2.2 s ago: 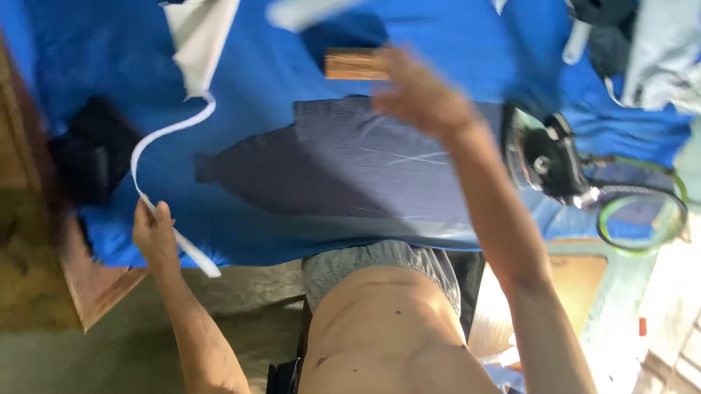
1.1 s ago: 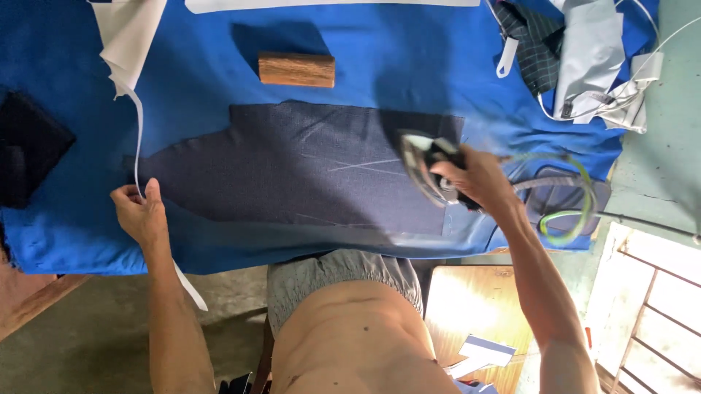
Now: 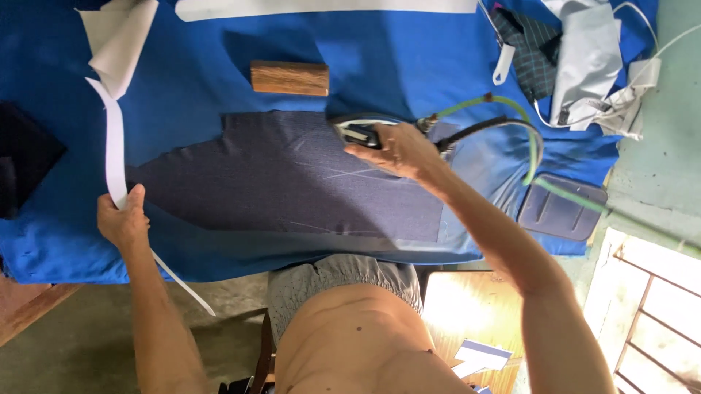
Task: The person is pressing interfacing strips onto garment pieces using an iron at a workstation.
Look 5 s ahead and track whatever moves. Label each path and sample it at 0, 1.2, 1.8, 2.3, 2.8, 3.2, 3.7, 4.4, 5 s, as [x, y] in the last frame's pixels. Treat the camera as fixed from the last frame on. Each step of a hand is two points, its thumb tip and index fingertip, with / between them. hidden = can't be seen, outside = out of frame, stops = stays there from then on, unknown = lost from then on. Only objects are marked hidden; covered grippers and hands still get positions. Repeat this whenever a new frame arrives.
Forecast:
steam iron with black handle: [375, 135] [430, 140] [427, 140] [388, 137] [335, 135] [331, 134] [332, 134] [318, 144] [319, 145]
right hand: [352, 151]/[368, 141] [412, 161]/[444, 158] [411, 163]/[442, 158] [361, 168]/[367, 141] [295, 160]/[329, 150] [295, 160]/[326, 150] [294, 158]/[325, 150] [300, 164]/[331, 154] [299, 163]/[335, 154]

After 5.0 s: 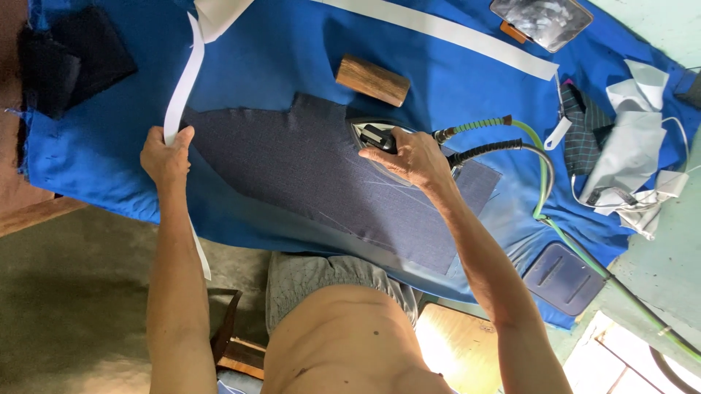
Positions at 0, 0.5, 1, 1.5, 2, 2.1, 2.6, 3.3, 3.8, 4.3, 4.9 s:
steam iron with black handle: [392, 142] [408, 164] [322, 107] [305, 99] [305, 103] [305, 104] [306, 108] [309, 112] [382, 190] [333, 172] [249, 174]
white interfacing strip: [171, 140] [174, 138] [176, 140] [173, 137] [175, 141] [176, 142] [175, 142] [176, 146] [182, 135] [179, 130] [177, 99]
left hand: [190, 127]/[176, 137] [191, 127]/[180, 137] [194, 125]/[179, 139] [190, 122]/[179, 139] [190, 123]/[178, 139] [192, 124]/[178, 139] [193, 127]/[178, 140] [194, 131]/[180, 142] [188, 128]/[177, 126] [185, 122]/[180, 123] [186, 116]/[177, 113]
right hand: [363, 153]/[395, 156] [389, 181]/[410, 178] [294, 123]/[328, 123] [271, 96]/[312, 102] [273, 97]/[313, 107] [272, 98]/[312, 108] [272, 98]/[312, 109] [275, 104]/[314, 114] [360, 196]/[385, 202] [302, 193]/[336, 187] [198, 196]/[235, 185]

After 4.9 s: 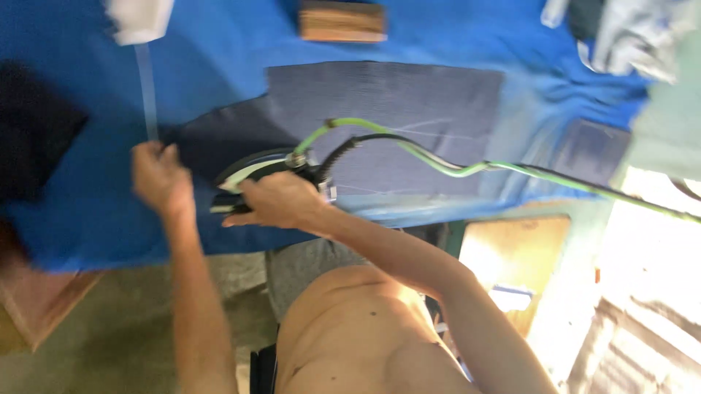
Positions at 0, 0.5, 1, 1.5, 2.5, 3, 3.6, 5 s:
steam iron with black handle: [266, 183] [404, 170] [456, 165] [470, 155] [536, 137] stops
white interfacing strip: [152, 134] [153, 158] [154, 158] [153, 160] [344, 203] [389, 220] [364, 183] [360, 184]
left hand: [170, 148]/[160, 148] [164, 149]/[157, 151] [167, 152]/[158, 153] [164, 147]/[157, 149] [326, 223]/[326, 208] [350, 249]/[342, 239] [238, 176]/[225, 181] [222, 174]/[213, 181]
right hand: [230, 227]/[257, 199] [385, 196]/[406, 186] [446, 161]/[454, 155] [461, 143]/[468, 147] [443, 189]/[384, 210] [454, 183]/[444, 184] [470, 181]/[466, 186] [464, 177]/[468, 185]

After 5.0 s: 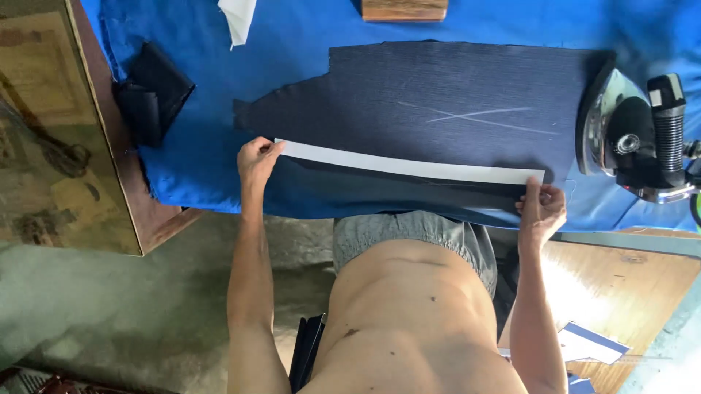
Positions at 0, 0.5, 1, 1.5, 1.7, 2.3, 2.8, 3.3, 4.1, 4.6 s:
steam iron with black handle: [635, 129] [635, 129] [635, 129] [635, 129] [635, 129] [635, 129] [635, 129] [627, 124] [526, 186] [523, 186]
white interfacing strip: [407, 167] [392, 166] [389, 165] [388, 166] [393, 166] [395, 164] [389, 161] [385, 161] [384, 163] [390, 165]
left hand: [282, 142]/[276, 147] [276, 143]/[266, 153] [273, 142]/[266, 151] [274, 142]/[265, 152] [283, 139]/[272, 138] [453, 196]/[472, 178] [452, 193]/[469, 176] [451, 192]/[466, 175] [446, 192]/[463, 174] [380, 191]/[381, 170]
right hand: [533, 176]/[539, 187] [529, 182]/[530, 189] [530, 179]/[529, 190] [531, 179]/[529, 189] [530, 179]/[534, 189] [527, 176]/[533, 190] [635, 173]/[642, 188] [632, 97]/[640, 126] [513, 217]/[531, 204] [518, 217]/[530, 206]

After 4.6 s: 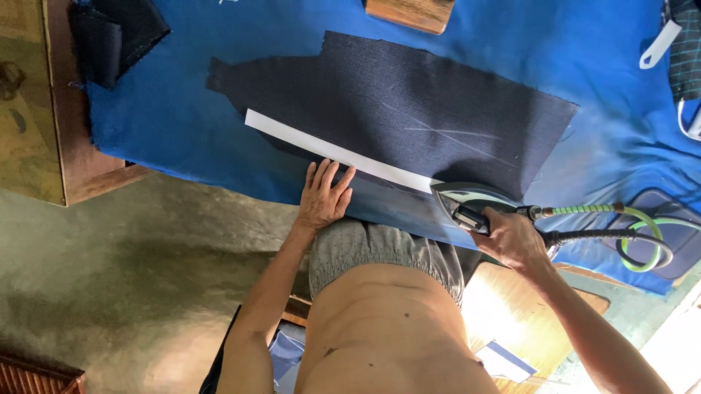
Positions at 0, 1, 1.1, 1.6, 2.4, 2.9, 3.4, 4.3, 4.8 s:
steam iron with black handle: [482, 210] [478, 208] [480, 210] [481, 212] [478, 209] [479, 210] [477, 207] [489, 210] [529, 220]
right hand: [473, 238]/[485, 230] [473, 238]/[485, 228] [475, 238]/[486, 230] [475, 235]/[486, 227] [475, 233]/[488, 228] [473, 232]/[484, 226] [471, 232]/[484, 226] [484, 233]/[495, 230] [520, 239]/[535, 239]

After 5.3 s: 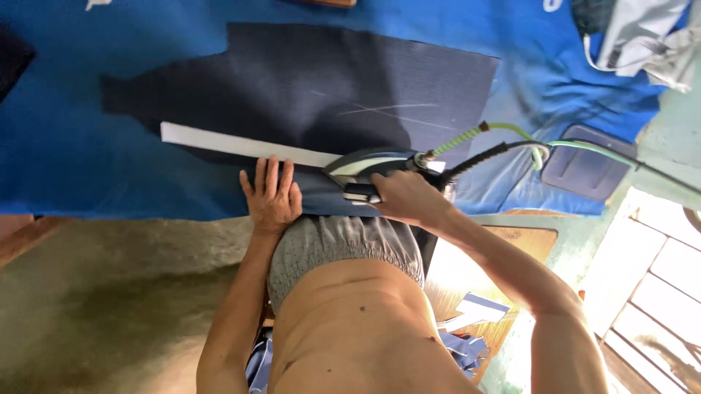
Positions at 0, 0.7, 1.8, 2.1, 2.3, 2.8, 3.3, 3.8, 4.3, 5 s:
steam iron with black handle: [378, 176] [359, 167] [357, 167] [355, 166] [355, 167] [356, 166] [358, 166] [382, 166] [411, 167] [299, 154]
left hand: [295, 183]/[291, 159] [257, 177]/[261, 155] [158, 105]/[145, 123] [143, 111]/[134, 126] [137, 110]/[115, 117] [259, 178]/[256, 155] [241, 170]/[240, 150] [239, 169]/[242, 148] [240, 168]/[242, 148] [234, 169]/[234, 151]
right hand: [371, 205]/[378, 190] [356, 201]/[366, 188] [354, 199]/[367, 187] [354, 199]/[366, 187] [352, 200]/[365, 189] [353, 199]/[367, 188] [355, 200]/[365, 186] [379, 200]/[387, 189] [410, 200]/[412, 187] [295, 185]/[306, 171]

